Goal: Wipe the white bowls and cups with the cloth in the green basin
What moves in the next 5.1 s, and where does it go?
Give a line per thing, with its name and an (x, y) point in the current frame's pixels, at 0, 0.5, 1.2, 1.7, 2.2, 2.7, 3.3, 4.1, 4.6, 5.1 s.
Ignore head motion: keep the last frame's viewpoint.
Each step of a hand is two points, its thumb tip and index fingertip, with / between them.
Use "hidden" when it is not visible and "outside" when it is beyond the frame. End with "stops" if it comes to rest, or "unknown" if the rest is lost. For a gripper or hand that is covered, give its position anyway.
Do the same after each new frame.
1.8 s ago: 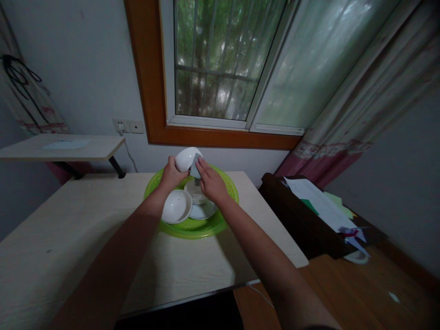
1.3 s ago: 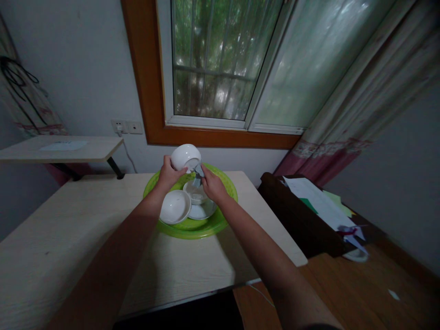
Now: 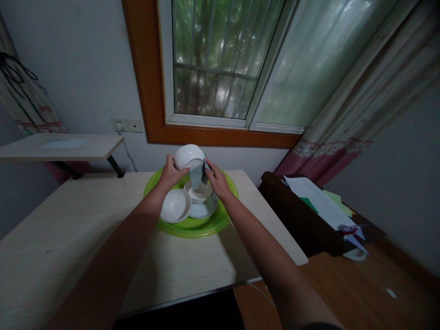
white bowl with flower print: (189, 158) (195, 161) (198, 163) (193, 164) (191, 161) (189, 160) (191, 162) (190, 160) (189, 162) (191, 164)
gray-blue cloth: (198, 173) (206, 177) (212, 167) (206, 165) (195, 167) (204, 171) (196, 168) (204, 172) (198, 168) (195, 171)
left hand: (189, 169)/(178, 161) (192, 172)/(183, 163) (194, 174)/(188, 158) (194, 176)/(185, 164) (192, 173)/(183, 162) (190, 171)/(179, 163) (193, 174)/(183, 164) (190, 170)/(179, 163) (187, 163)/(179, 163) (186, 162)/(183, 165)
right hand: (206, 170)/(204, 159) (201, 172)/(212, 157) (202, 171)/(211, 155) (203, 172)/(204, 155) (199, 181)/(189, 165) (205, 171)/(201, 160) (199, 178)/(191, 165) (206, 170)/(201, 162) (201, 177)/(195, 164) (197, 181)/(190, 168)

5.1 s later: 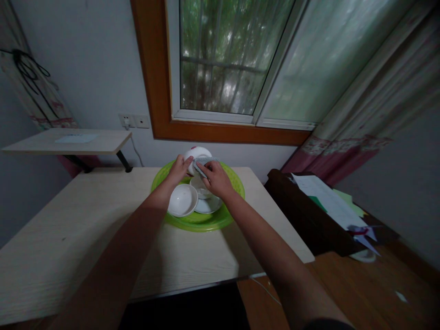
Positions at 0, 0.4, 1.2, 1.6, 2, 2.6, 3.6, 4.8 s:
gray-blue cloth: (201, 167) (204, 167) (201, 169) (198, 167) (194, 173) (195, 170) (196, 177) (208, 174)
right hand: (203, 176)/(196, 163) (205, 170)/(205, 158) (204, 171)/(203, 162) (203, 171)/(202, 159) (200, 176)/(196, 165) (201, 174)/(199, 162) (201, 176)/(198, 172) (214, 164)/(215, 163)

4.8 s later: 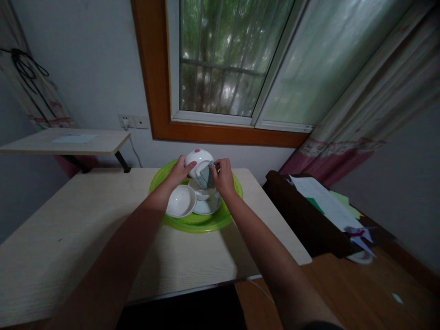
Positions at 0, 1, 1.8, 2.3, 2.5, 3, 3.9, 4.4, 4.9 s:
gray-blue cloth: (206, 175) (217, 168) (211, 166) (205, 166) (205, 167) (206, 169) (215, 169) (214, 166) (204, 165)
left hand: (195, 163)/(188, 164) (197, 162)/(193, 165) (200, 171)/(194, 157) (197, 170)/(191, 156) (197, 170)/(191, 156) (197, 171)/(191, 156) (198, 169)/(190, 157) (200, 173)/(195, 159) (197, 173)/(191, 161)
right hand: (213, 165)/(213, 164) (208, 168)/(217, 156) (210, 170)/(207, 155) (206, 171)/(202, 157) (207, 171)/(203, 158) (205, 171)/(202, 159) (204, 171)/(212, 156) (204, 172)/(213, 155) (205, 175)/(202, 162)

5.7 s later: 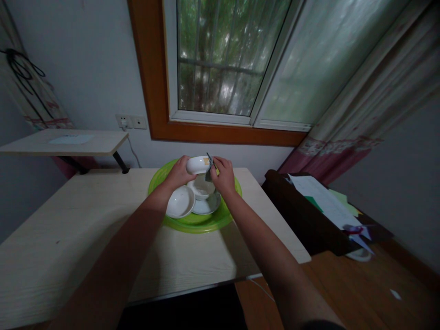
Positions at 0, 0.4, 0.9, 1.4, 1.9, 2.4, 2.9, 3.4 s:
gray-blue cloth: (210, 168) (202, 162) (204, 171) (201, 171) (204, 173) (213, 168) (203, 169) (202, 174)
left hand: (195, 175)/(192, 163) (194, 176)/(194, 166) (194, 175)/(193, 163) (194, 175)/(193, 163) (197, 171)/(188, 159) (195, 167)/(185, 159) (195, 167)/(184, 160) (193, 161)/(185, 161)
right hand: (213, 166)/(210, 158) (199, 175)/(194, 166) (206, 168)/(202, 161) (206, 169)/(201, 159) (205, 168)/(210, 158) (205, 169)/(210, 158) (208, 170)/(201, 158) (209, 170)/(203, 160)

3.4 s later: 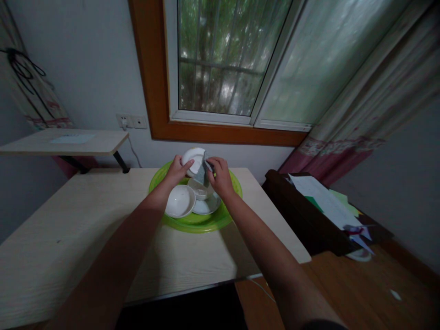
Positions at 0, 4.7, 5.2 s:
right hand: (209, 170)/(204, 160) (196, 179)/(211, 154) (201, 171)/(213, 154)

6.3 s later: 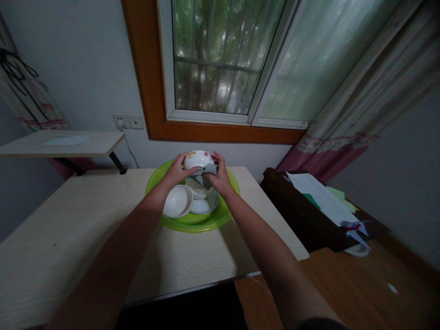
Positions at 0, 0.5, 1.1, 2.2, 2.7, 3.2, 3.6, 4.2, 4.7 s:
gray-blue cloth: (204, 172) (205, 171) (207, 173) (212, 164) (196, 158) (208, 170) (209, 169) (203, 168) (210, 167)
right hand: (203, 174)/(213, 152) (206, 169)/(214, 153) (211, 161)/(220, 160) (214, 165)/(211, 157) (197, 173)/(194, 167) (212, 167)/(209, 161) (210, 167)/(204, 162) (199, 171)/(198, 164) (212, 164)/(209, 161)

